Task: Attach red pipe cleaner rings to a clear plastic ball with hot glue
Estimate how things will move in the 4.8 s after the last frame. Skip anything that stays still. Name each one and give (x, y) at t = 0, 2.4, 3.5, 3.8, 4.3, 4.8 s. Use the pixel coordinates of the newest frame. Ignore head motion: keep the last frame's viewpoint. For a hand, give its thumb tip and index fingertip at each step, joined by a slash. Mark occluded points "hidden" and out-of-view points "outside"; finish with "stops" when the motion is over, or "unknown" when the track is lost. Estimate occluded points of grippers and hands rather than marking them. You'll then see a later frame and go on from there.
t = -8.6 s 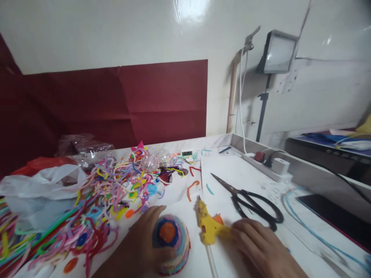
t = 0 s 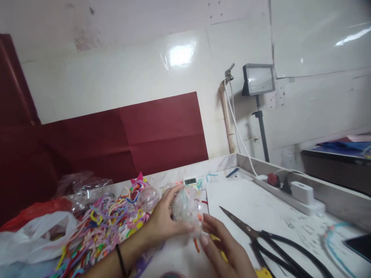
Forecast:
clear speckled plastic ball half: (185, 208) hidden (148, 241) (149, 243) (146, 244) (146, 274)
clear plastic ball half: (196, 214) (186, 232) (170, 186) (167, 190) (166, 195) (166, 195)
right hand: (204, 233)/(201, 219) (190, 226)/(194, 228) (171, 175)/(171, 176) (165, 178)/(168, 178) (160, 226)/(152, 220) (172, 252)/(158, 233)

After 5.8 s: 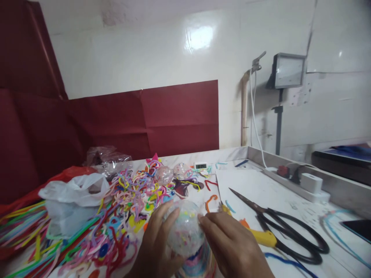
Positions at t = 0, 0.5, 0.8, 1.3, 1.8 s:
left hand: (182, 245)/(177, 213) (175, 245)/(176, 214) (171, 249)/(176, 212) (170, 246)/(175, 211) (181, 246)/(182, 213)
right hand: (206, 232)/(197, 221) (203, 225)/(199, 232) stops

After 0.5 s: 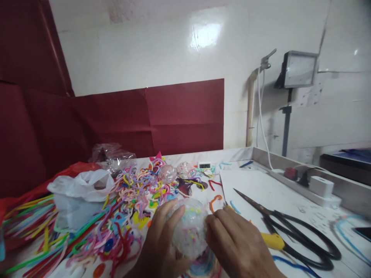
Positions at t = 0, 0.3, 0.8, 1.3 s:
left hand: (181, 243)/(183, 212) (176, 247)/(182, 210) (175, 244)/(182, 209) (189, 244)/(189, 212)

